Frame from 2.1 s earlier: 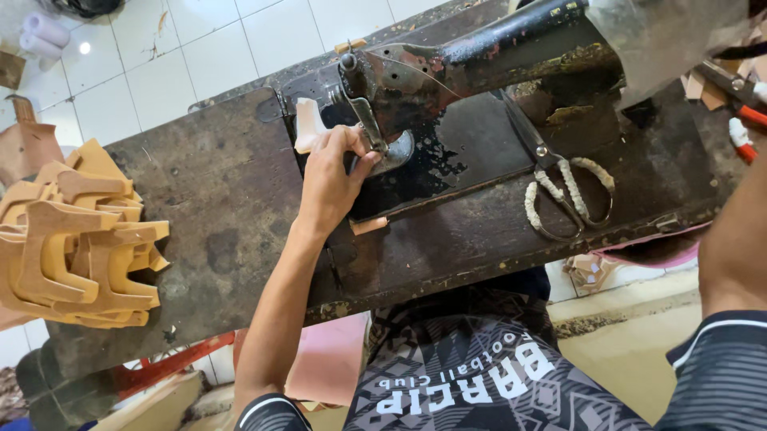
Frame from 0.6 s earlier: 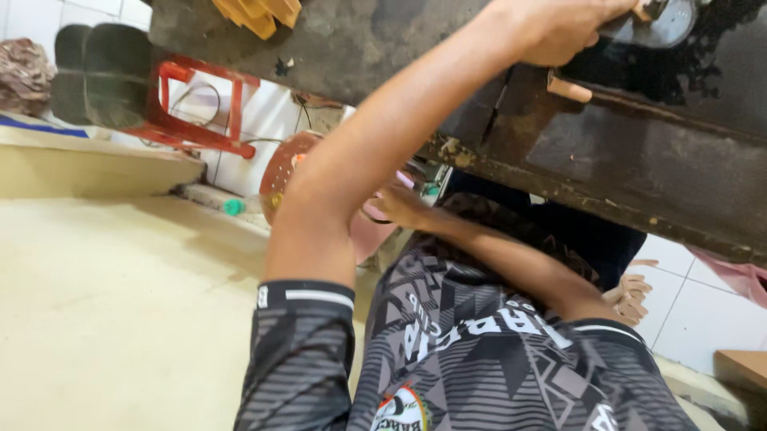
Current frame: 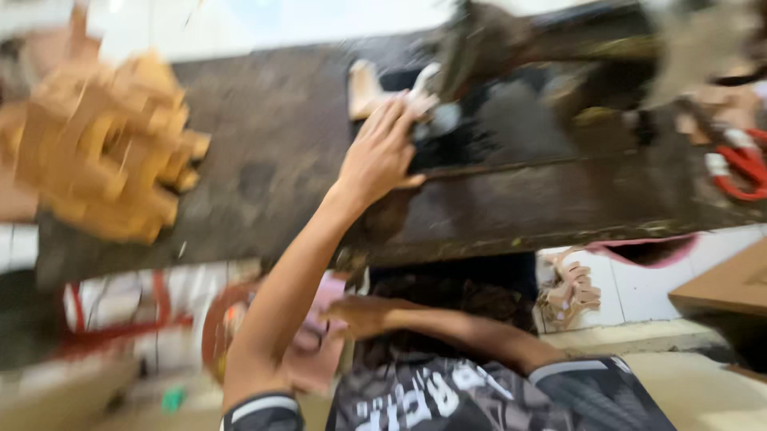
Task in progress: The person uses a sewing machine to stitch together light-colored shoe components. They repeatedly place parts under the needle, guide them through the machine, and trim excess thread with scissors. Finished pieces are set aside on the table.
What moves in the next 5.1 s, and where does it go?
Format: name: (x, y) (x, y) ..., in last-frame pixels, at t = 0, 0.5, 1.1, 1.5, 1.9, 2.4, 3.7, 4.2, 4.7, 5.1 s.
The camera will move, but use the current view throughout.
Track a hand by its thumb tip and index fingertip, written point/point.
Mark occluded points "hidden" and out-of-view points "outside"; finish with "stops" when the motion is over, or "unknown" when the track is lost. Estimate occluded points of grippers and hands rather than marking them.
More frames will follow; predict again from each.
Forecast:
red-handled scissors: (731, 156) (731, 156) (731, 156) (731, 156) (731, 156) (707, 158) (707, 111) (715, 78) (715, 74) (741, 72)
cream U-shaped shoe upper: (386, 101) (400, 92) (389, 83) (422, 97) (430, 100) (451, 129) (538, 118) stops
left hand: (418, 174)/(398, 151) (404, 129)/(401, 117) (409, 129)/(401, 112) (415, 135)/(401, 129) (413, 137)/(399, 128) (458, 156)/(452, 149) (605, 196)/(609, 188) stops
right hand: (317, 348)/(304, 329) (465, 196)/(458, 182) (481, 11)/outside (464, 27)/(438, 7) (619, 145)/(612, 141) (717, 184)/(737, 148) (710, 112)/(723, 91) (713, 69)/(742, 65) (721, 66)/(737, 67) (737, 66)/(758, 55)

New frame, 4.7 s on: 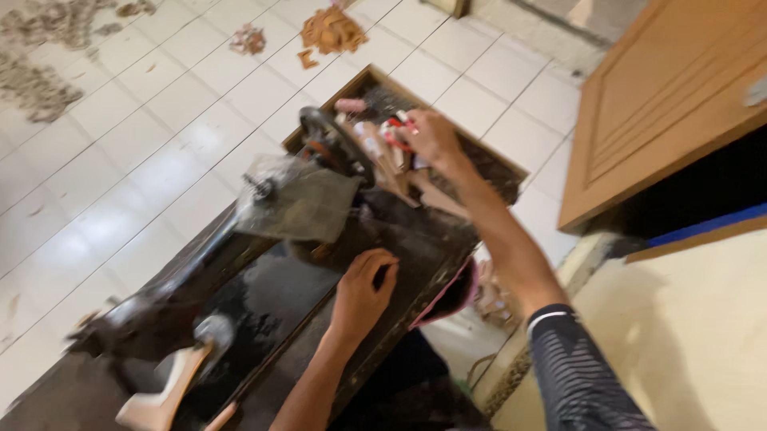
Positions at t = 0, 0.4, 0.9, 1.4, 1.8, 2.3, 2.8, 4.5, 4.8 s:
red-handled scissors: (395, 129) (404, 123) (411, 126) stops
cream U-shaped shoe upper: (168, 395) (168, 395) (168, 395) (129, 422) outside (106, 418) (146, 398) (189, 376) (171, 353)
left hand: (393, 268)/(391, 261) (395, 266)/(392, 259) (389, 295)/(384, 276) (262, 352)/(251, 336) (218, 360)/(196, 349) (217, 356)/(202, 351) (216, 347)/(201, 349) (41, 403)/outside (214, 365)/(198, 351)
right hand: (391, 127)/(402, 118) (394, 125)/(401, 109) (387, 222)/(385, 209) (261, 358)/(246, 333) (253, 355)/(260, 341) (243, 340)/(255, 318) (239, 330)/(241, 316) (234, 347)/(230, 334) (245, 352)/(240, 336)

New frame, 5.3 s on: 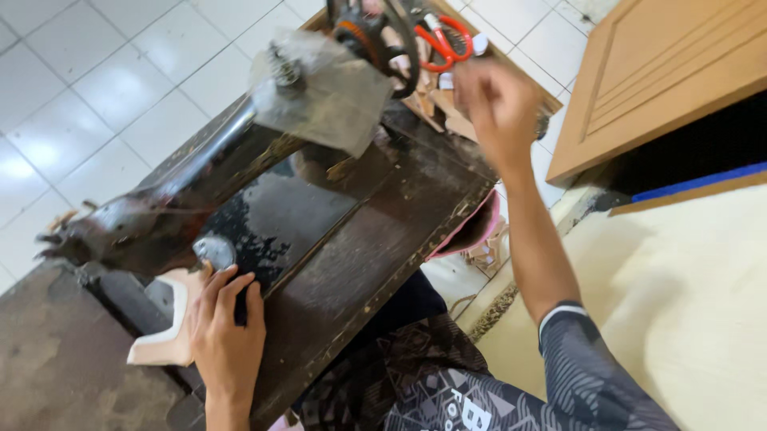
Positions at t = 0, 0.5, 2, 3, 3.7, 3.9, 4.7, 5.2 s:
red-handled scissors: (439, 38) (426, 34) (482, 70) (365, 205) stops
tan strap with white tip: hidden hidden (459, 104) (459, 104) (463, 107) (468, 96) (444, 66) (444, 54)
left hand: (253, 286)/(243, 276) (250, 284)/(241, 275) (367, 238)/(365, 227) (359, 254)/(344, 220) (370, 253)/(353, 217) stops
right hand: (460, 76)/(457, 85) (414, 39)/(418, 28) (483, 68)/(490, 28) (382, 188)/(369, 201) (465, 131)/(477, 107) (471, 105)/(474, 99) (436, 94)/(459, 60) (426, 83)/(421, 71)

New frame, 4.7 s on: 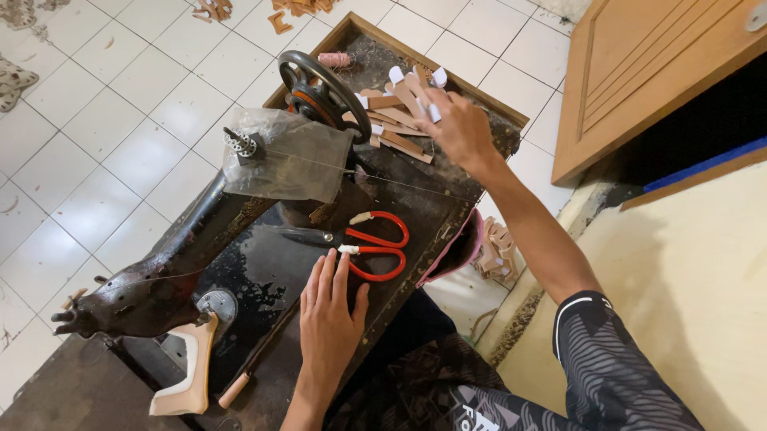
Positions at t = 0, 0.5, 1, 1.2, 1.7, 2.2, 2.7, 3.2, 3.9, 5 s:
cream U-shaped shoe upper: (194, 374) (194, 374) (194, 374) (194, 374) (194, 374) (194, 374) (194, 374) (194, 374) (194, 374) (173, 343)
tan strap with white tip: (401, 144) (401, 144) (384, 154) (394, 141) (281, 293) (250, 351) (268, 349) (278, 378) (274, 364) (227, 297)
left hand: (364, 285)/(342, 253) (362, 286)/(341, 252) (363, 284)/(342, 251) (364, 284)/(343, 252) (304, 309)/(287, 298) (251, 347)/(246, 337) (263, 338)/(263, 333) (271, 352)/(273, 357) (257, 348)/(253, 334) (224, 350)/(213, 339)
right hand: (411, 124)/(428, 89) (400, 115)/(394, 105) (379, 150)/(383, 134) (390, 152)/(392, 133) (304, 291)/(291, 280) (260, 339)/(243, 328) (274, 338)/(263, 329) (285, 273)/(280, 264) outside (226, 294)/(236, 286)

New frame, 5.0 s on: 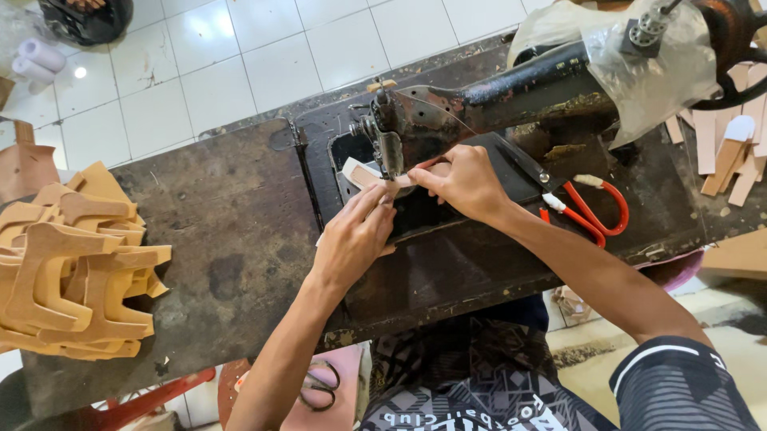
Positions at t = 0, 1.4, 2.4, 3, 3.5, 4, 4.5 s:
cream U-shaped shoe upper: (360, 186) (355, 182) (350, 184) (364, 207) (430, 213) (430, 210) (429, 199)
black sewing machine handwheel: (731, 46) (731, 46) (716, 33) (739, 46) (739, 46) (724, 62) (729, 57)
left hand: (388, 220)/(388, 205) (382, 211)/(387, 177) (386, 212)/(392, 175) (372, 175)/(372, 159) (391, 205)/(383, 195) (387, 205)/(384, 192) (387, 196)/(383, 187)
right hand: (415, 172)/(420, 171) (494, 141)/(518, 138) (704, 33)/(708, 29) (428, 160)/(440, 163) (420, 149)/(429, 144) (706, 91)/(704, 71) unknown

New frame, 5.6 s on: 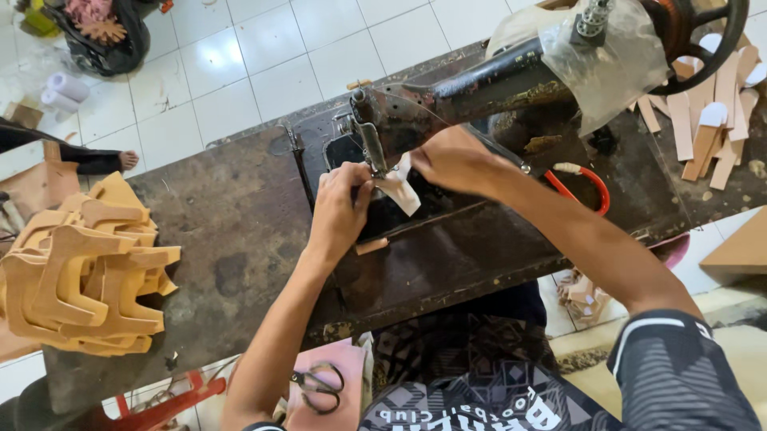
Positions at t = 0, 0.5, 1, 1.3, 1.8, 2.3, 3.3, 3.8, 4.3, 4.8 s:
cream U-shaped shoe upper: (398, 182) (398, 183) (400, 179) (398, 177) (340, 148) (335, 146) (351, 143) (337, 148) (336, 148) (330, 132)
tan strap with white tip: hidden hidden hidden hidden (391, 213) (390, 211) (406, 206) (391, 214) (390, 212) (386, 199)
black sewing machine handwheel: (695, 36) (689, 34) (681, 31) (675, 29) (675, 29) (675, 29) hidden hidden hidden hidden
left hand: (369, 182)/(365, 177) (370, 186)/(362, 182) (369, 183)/(361, 180) (373, 185)/(358, 183) (384, 195)/(368, 170) (385, 196)/(368, 170) (402, 181)/(379, 154) (388, 201)/(368, 164) (387, 209)/(368, 171) (384, 207)/(368, 175)

